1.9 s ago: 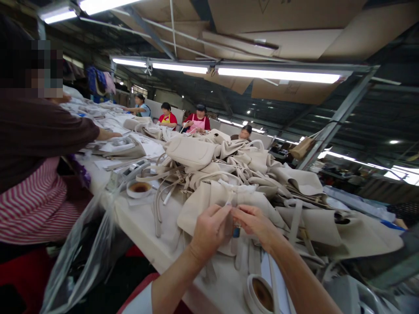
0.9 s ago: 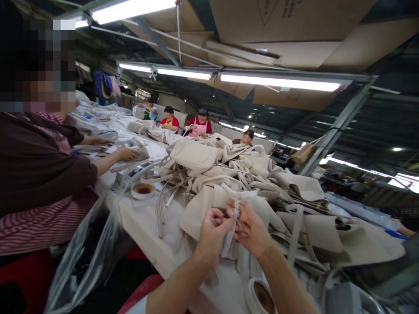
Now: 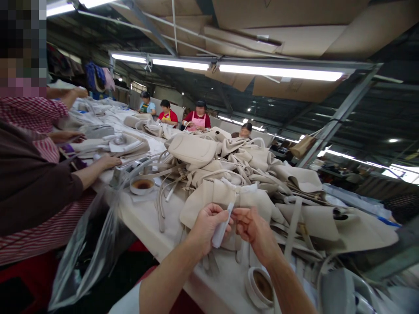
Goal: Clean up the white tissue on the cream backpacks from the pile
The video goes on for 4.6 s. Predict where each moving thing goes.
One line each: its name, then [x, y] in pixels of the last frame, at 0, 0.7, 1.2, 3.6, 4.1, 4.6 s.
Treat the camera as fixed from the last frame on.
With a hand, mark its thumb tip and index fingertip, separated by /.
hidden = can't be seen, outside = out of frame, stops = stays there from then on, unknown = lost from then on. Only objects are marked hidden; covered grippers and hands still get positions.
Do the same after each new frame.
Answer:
cream backpack: [223, 208] [225, 208] [225, 208] hidden [251, 102] hidden
left hand: [233, 212]/[222, 214] [232, 210]/[221, 215] [234, 213]/[220, 215] [268, 156]/[269, 153] [220, 146]/[226, 145] [195, 209]/[200, 212]
right hand: [246, 206]/[233, 211] [244, 209]/[236, 215] [230, 217]/[231, 224] unknown

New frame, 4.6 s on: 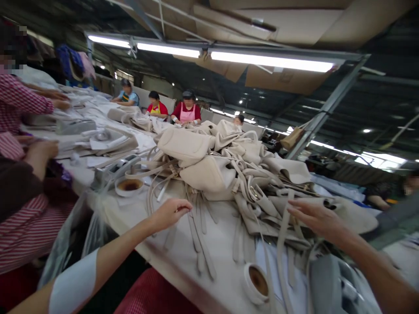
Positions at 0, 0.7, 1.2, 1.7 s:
left hand: [189, 211]/[194, 214] [188, 227]/[190, 233] [189, 225]/[189, 231] [189, 224]/[189, 229]
right hand: [289, 212]/[285, 210] [229, 180]/[222, 186] [213, 180]/[214, 181] [237, 213]/[238, 221]

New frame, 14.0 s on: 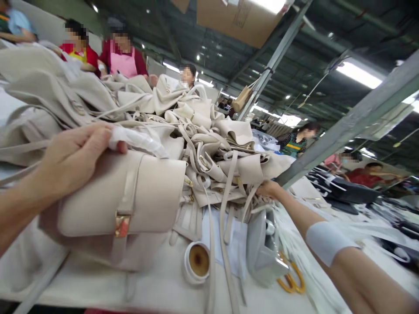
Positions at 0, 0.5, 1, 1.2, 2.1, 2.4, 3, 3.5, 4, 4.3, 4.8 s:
cream backpack with gold clasp: [118, 205] [114, 220] [108, 222] [110, 219] outside [20, 267] [93, 239] [57, 279] [69, 267] [68, 263] [76, 264]
left hand: [107, 128]/[120, 147] [106, 141]/[120, 155] [108, 144]/[123, 148] [107, 143]/[126, 138] outside/[122, 237] [100, 270]/[93, 244] [125, 121]/[121, 136] [58, 184]/[83, 186] [70, 209]/[62, 206] [71, 226]/[65, 225] [74, 230]/[58, 229]

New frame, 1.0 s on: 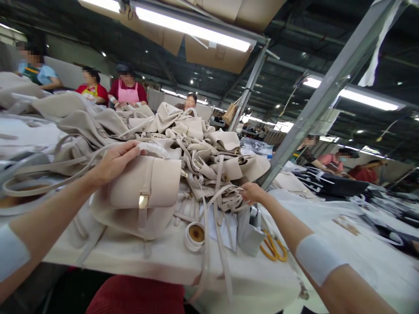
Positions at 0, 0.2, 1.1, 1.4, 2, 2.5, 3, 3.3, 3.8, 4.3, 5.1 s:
cream backpack with gold clasp: [139, 194] [140, 193] [112, 204] [114, 197] [132, 203] [125, 207] [125, 209] [124, 208] [129, 206] [131, 205] [132, 202]
left hand: [140, 149]/[146, 152] [140, 149]/[147, 147] [154, 198]/[153, 187] [147, 194]/[141, 188] [147, 137]/[145, 146] [129, 162]/[135, 165] [127, 178]/[121, 179] [126, 189]/[123, 189] [126, 193]/[121, 189] [130, 195]/[125, 187] [128, 173]/[126, 174]
right hand: [235, 190]/[237, 192] [237, 194]/[243, 199] unknown

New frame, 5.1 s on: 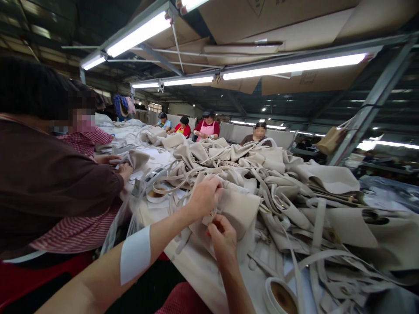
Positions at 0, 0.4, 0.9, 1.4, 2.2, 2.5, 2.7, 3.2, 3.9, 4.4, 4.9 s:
white tissue sheet: hidden [326, 306] [326, 306] [326, 306] [326, 306] [316, 297] [321, 300] [290, 277] [235, 237] [231, 242] [230, 238]
left hand: [222, 193]/[220, 194] [232, 199]/[226, 201] [226, 202]/[226, 203] [226, 202]/[225, 204] [228, 201]/[226, 204] [227, 202]/[226, 204] [227, 201]/[226, 204] [229, 205]/[225, 208] [236, 224]/[229, 229] [228, 219]/[225, 224] [228, 219]/[226, 225]
right hand: [213, 224]/[210, 218] [211, 233]/[208, 230] outside [305, 300]/[299, 303] [312, 308]/[306, 309] outside/[300, 304] outside unknown

